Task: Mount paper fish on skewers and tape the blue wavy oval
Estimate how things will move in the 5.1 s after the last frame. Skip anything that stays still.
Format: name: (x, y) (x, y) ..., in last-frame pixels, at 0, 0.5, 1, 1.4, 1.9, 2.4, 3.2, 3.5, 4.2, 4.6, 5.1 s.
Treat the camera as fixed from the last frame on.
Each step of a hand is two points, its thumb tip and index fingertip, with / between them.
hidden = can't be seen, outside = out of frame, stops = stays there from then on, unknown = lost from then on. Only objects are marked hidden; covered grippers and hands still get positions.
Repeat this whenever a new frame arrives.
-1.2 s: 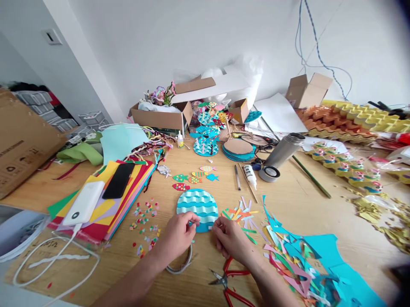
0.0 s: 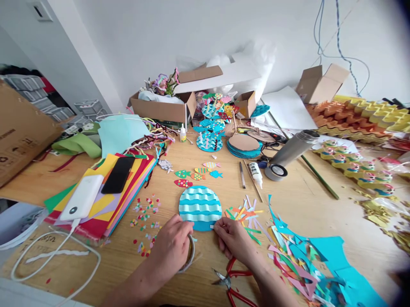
roll of white double-sided tape: (182, 252) (175, 246) stops
left hand: (181, 234)/(193, 235) (197, 246)/(204, 245) (200, 247)/(209, 241) (201, 247)/(209, 242) (202, 246)/(208, 242) (204, 246)/(209, 240) stops
right hand: (212, 225)/(216, 233) (210, 225)/(213, 234) (210, 224)/(213, 233) (212, 225)/(213, 233) (216, 225)/(214, 232) (216, 225)/(214, 231) (215, 225)/(213, 230) (215, 225)/(212, 230) (215, 225)/(214, 231) (220, 233)/(209, 227) (219, 234)/(210, 231)

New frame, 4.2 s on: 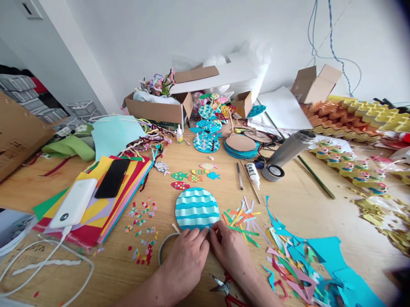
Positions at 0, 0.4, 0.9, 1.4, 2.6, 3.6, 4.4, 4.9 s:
roll of white double-sided tape: (172, 252) (172, 252) (172, 252) (172, 252) (176, 250) (163, 266) (155, 264) (170, 260)
curled scrap of tape backing: hidden hidden hidden hidden hidden (171, 255) (229, 196) (238, 193)
left hand: (204, 251)/(209, 240) (202, 249)/(208, 242) (201, 250)/(207, 241) (193, 248)/(205, 245) (178, 268)/(180, 272) (156, 264)/(154, 267) (132, 258)/(135, 266) (169, 258)/(166, 263)
right hand: (213, 229)/(211, 234) (217, 236)/(207, 231) (216, 238)/(208, 235) (213, 238)/(205, 234) (212, 261)/(208, 253) (230, 290)/(225, 281) (242, 232)/(237, 223) unknown

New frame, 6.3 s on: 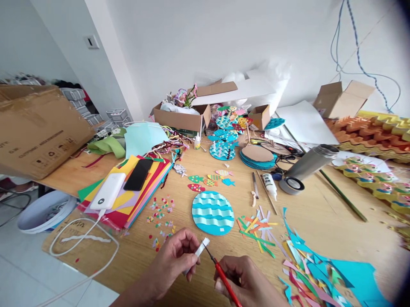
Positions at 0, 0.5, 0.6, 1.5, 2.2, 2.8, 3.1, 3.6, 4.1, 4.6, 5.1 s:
roll of white double-sided tape: (195, 258) (198, 264) (199, 265) (199, 270) (195, 267) (194, 272) (199, 271) (199, 274) (191, 260) (199, 270) (199, 270)
red-handled scissors: (222, 274) (227, 279) (229, 280) (232, 280) (236, 278) (252, 283) (256, 280) stops
small square of white tape: (206, 241) (208, 247) (209, 248) (213, 251) (205, 242) (208, 252) (210, 260) (211, 261) (210, 242) (208, 228) (207, 229)
left hand: (200, 256)/(197, 251) (203, 259)/(199, 254) (200, 258)/(201, 255) (214, 251)/(213, 254) (209, 237)/(205, 240) (210, 251)/(207, 253) (212, 258)/(210, 262) (212, 258)/(212, 264) (205, 283)/(214, 281) (194, 245)/(205, 247) (194, 239)/(205, 236)
right hand: (211, 281)/(222, 291) (217, 289)/(231, 301) (219, 292)/(233, 303) (224, 293)/(248, 296) (237, 287)/(246, 298) (256, 287)/(255, 294) (216, 253)/(213, 262) (221, 263)/(219, 271) (217, 227)/(218, 237) (209, 227)/(208, 236) (207, 226)/(206, 236)

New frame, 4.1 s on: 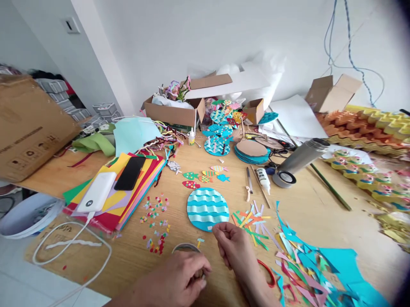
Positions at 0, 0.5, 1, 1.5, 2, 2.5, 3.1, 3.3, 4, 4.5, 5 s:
roll of white double-sided tape: (186, 258) (194, 269) stops
small square of white tape: (205, 240) (204, 226) (202, 226) (202, 226) stops
left hand: (200, 283)/(210, 280) (189, 243)/(201, 244) (189, 237)/(201, 234) (187, 239)/(201, 231) (189, 241)/(202, 227) stops
right hand: (212, 225)/(213, 234) (204, 224)/(203, 233) (203, 224)/(201, 234) (204, 222)/(201, 232) (204, 223)/(201, 233) (203, 223)/(200, 234) (203, 224)/(200, 234) stops

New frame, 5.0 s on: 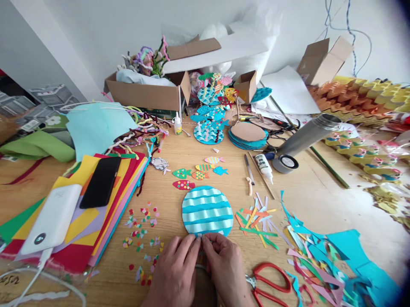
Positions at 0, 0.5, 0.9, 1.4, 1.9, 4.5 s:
roll of white double-sided tape: (199, 288) (199, 288) (199, 288) (199, 288) (199, 288) (180, 231)
red-handled scissors: (260, 282) (260, 282) (260, 282) (260, 282) (260, 282) (277, 243)
left hand: (187, 259)/(200, 238) (187, 260)/(200, 238) (187, 259)/(199, 238) (186, 258)/(201, 239) (189, 252)/(202, 237) (189, 230)/(185, 228)
right hand: (202, 234)/(198, 244) (201, 233)/(197, 242) (201, 233)/(198, 243) (219, 240)/(212, 249) (246, 254)/(236, 235) (278, 236)/(255, 214)

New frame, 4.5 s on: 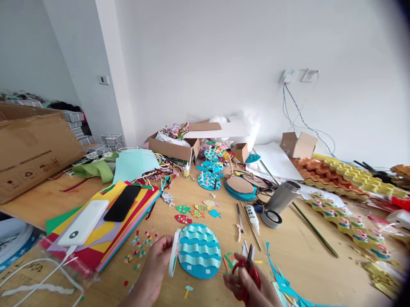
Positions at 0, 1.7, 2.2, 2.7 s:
roll of white double-sided tape: (174, 253) (204, 255) (210, 250) (197, 241)
red-handled scissors: (247, 272) hidden hidden (240, 264)
left hand: (183, 243)/(180, 245) (197, 234)/(197, 239) (210, 258)/(213, 255) (200, 253)/(207, 257)

